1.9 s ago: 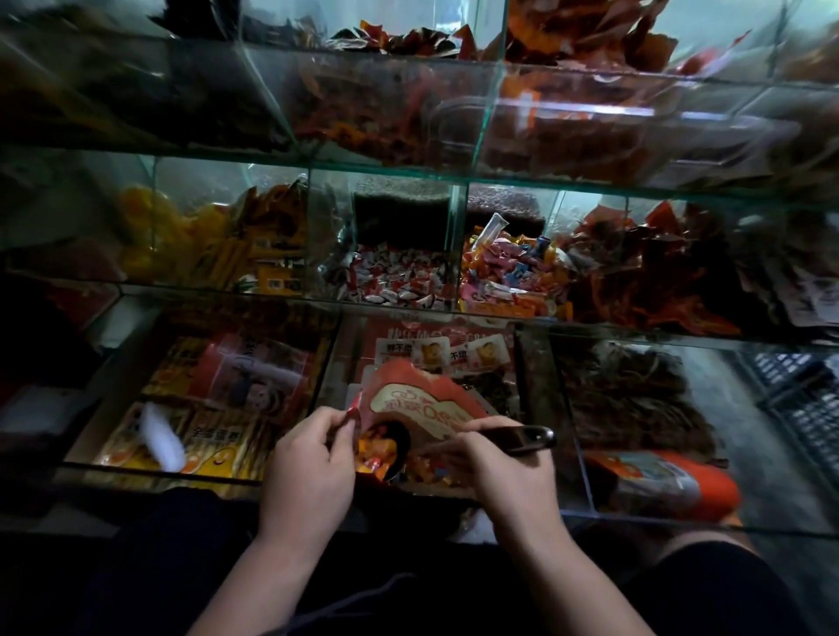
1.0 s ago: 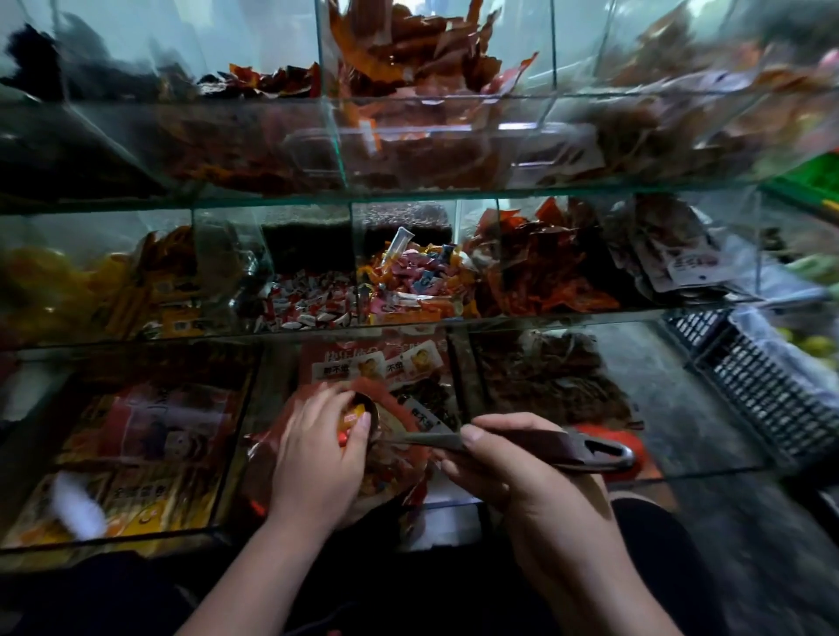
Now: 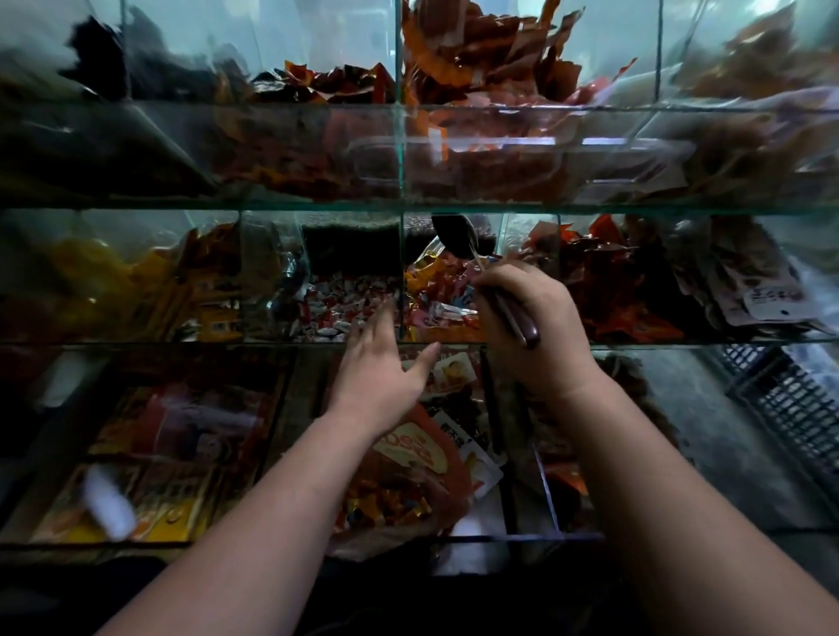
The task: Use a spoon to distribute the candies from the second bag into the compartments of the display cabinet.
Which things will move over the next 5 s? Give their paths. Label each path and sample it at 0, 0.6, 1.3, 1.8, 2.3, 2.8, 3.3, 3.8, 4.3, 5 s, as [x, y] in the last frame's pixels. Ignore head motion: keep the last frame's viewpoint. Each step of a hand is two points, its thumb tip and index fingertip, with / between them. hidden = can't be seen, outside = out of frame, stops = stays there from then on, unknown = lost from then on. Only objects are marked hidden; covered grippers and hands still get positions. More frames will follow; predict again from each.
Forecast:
metal spoon with dark handle: [488, 281] [538, 500] [383, 500] [478, 497] [548, 505] [605, 398] [506, 285] [570, 418] [382, 498] [432, 488]
red plastic bag of assorted candies: [396, 483] [396, 483] [367, 482] [377, 490] [396, 489] [396, 489] [396, 489] [396, 489] [371, 480] [369, 482]
left hand: [438, 340]/[393, 298] [312, 443]/[289, 393] [294, 471]/[316, 471] [304, 467]/[300, 431] [402, 444]/[393, 419] [427, 299]/[410, 280] [449, 318]/[409, 278] [403, 325]/[379, 296] [299, 478]/[329, 464] [281, 492]/[297, 433]
right hand: [485, 298]/[477, 284] [505, 490]/[499, 513] [370, 497]/[366, 496] [478, 479]/[479, 475] [520, 530]/[529, 495] [622, 371]/[625, 387] [495, 318]/[492, 303] [535, 389]/[528, 396] [385, 525]/[371, 516] [442, 486]/[437, 480]

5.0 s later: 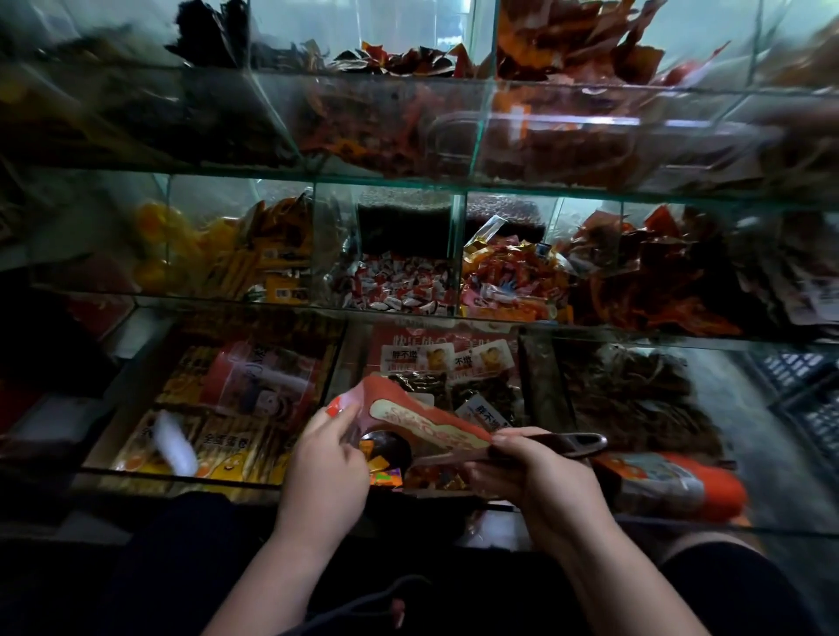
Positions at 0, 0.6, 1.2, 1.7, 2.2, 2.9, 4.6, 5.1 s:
metal spoon with dark handle: [482, 452] [584, 446] [650, 320] [562, 294] [626, 426] [453, 442] hidden hidden
red plastic bag of assorted candies: [419, 443] [441, 449] [441, 449] [441, 449] [441, 449] [429, 436] [433, 449] [441, 447]
left hand: [343, 442]/[357, 392] [436, 411]/[416, 374] [480, 283]/[439, 266] [487, 311]/[449, 277] [419, 335]/[396, 290] [371, 429]/[387, 394] [444, 435]/[426, 426] [446, 424]/[444, 400]
right hand: [491, 452]/[488, 445] [583, 457]/[578, 432] [670, 301]/[669, 304] [550, 323]/[547, 293] [588, 413]/[587, 417] [448, 437]/[458, 439] unknown

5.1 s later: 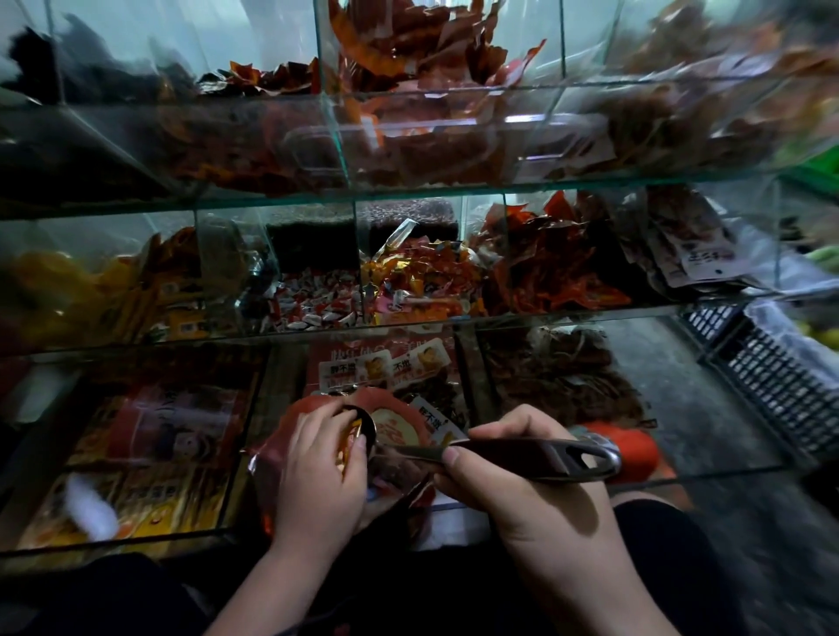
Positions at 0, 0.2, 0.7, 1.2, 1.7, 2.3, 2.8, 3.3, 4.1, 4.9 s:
metal spoon with dark handle: hidden hidden [528, 294] [468, 326] [399, 456] [343, 465] [378, 470] [437, 454] [533, 293] [395, 408]
red plastic bag of assorted candies: [351, 462] [355, 466] [355, 466] [355, 466] [355, 466] [335, 453] [338, 454] [348, 457] stops
left hand: [359, 436]/[357, 413] [363, 405]/[367, 384] [434, 264]/[434, 237] [407, 306]/[385, 261] [299, 411]/[298, 381] [266, 450]/[281, 415] [261, 456]/[271, 414] [340, 449]/[318, 410] [421, 260]/[415, 241] [303, 372]/[297, 370]

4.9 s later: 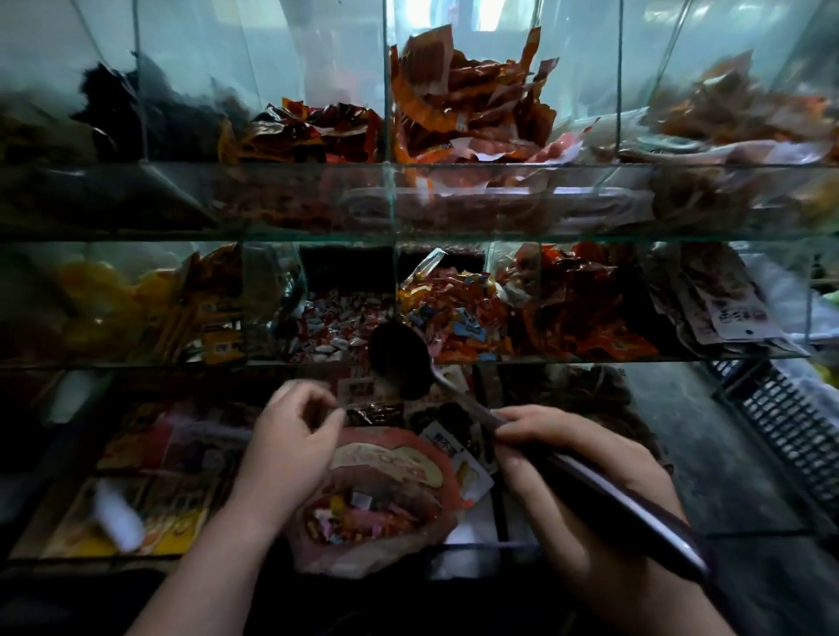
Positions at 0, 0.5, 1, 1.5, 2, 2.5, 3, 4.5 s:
metal spoon with dark handle: [430, 457] [360, 502] [383, 494] [456, 483] [538, 483] [532, 336] [514, 365] [380, 493]
red plastic bag of assorted candies: [376, 501] [366, 487] [342, 492] [360, 493] [394, 492] [394, 492] [394, 492] [341, 502]
left hand: [341, 411]/[337, 410] [282, 470]/[316, 440] [273, 481]/[303, 445] [318, 474]/[342, 460] [399, 452]/[393, 431] [434, 315]/[418, 296] [437, 331]/[414, 296] [282, 498]/[295, 443]

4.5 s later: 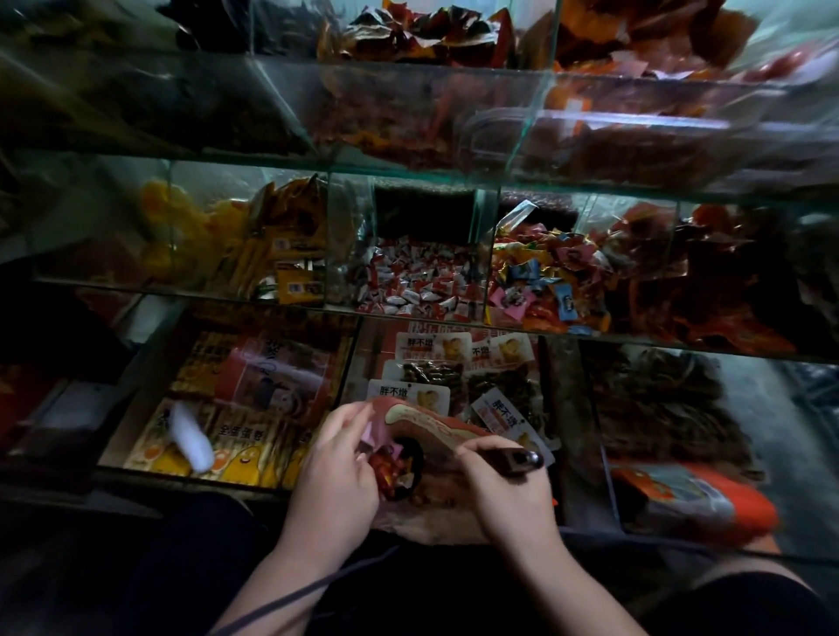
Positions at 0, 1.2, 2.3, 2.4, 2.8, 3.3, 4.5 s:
metal spoon with dark handle: [459, 463] [664, 496] [693, 431] [683, 475] [449, 471] [439, 474] [676, 497]
red plastic bag of assorted candies: [430, 472] [485, 484] [485, 484] [485, 484] [460, 464] [455, 466] [456, 472]
left hand: [356, 452]/[370, 398] [486, 423]/[486, 400] [512, 311]/[482, 280] [450, 341]/[424, 308] [378, 431]/[387, 437] [376, 427]/[388, 439] [495, 419]/[490, 405]
right hand: [456, 452]/[455, 458] [654, 486]/[652, 478] [651, 406]/[612, 377] [623, 459]/[579, 432] [441, 493]/[433, 482] [422, 467]/[419, 477] [623, 507]/[646, 539]

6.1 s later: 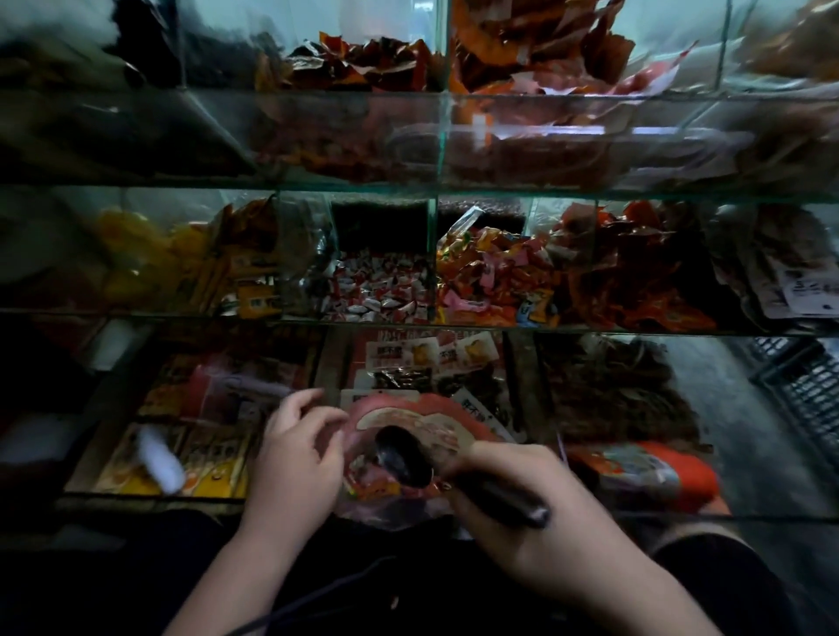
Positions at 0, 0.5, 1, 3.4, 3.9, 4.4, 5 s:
metal spoon with dark handle: [459, 481] [429, 466] [419, 464] [661, 343] [538, 310] [491, 496] [391, 455]
red plastic bag of assorted candies: [409, 456] [410, 455] [411, 469] [411, 477] [411, 477] [411, 477] [387, 467]
left hand: [332, 432]/[344, 420] [334, 425]/[358, 392] [345, 445]/[363, 405] [473, 265]/[455, 255] [458, 319]/[425, 287] [341, 435]/[320, 400] [319, 427]/[329, 425]
right hand: [455, 495]/[445, 490] [417, 500]/[416, 485] [411, 480]/[418, 484] [667, 329]/[675, 330] [533, 347]/[531, 312] [476, 500]/[468, 518] [393, 438]/[388, 453]

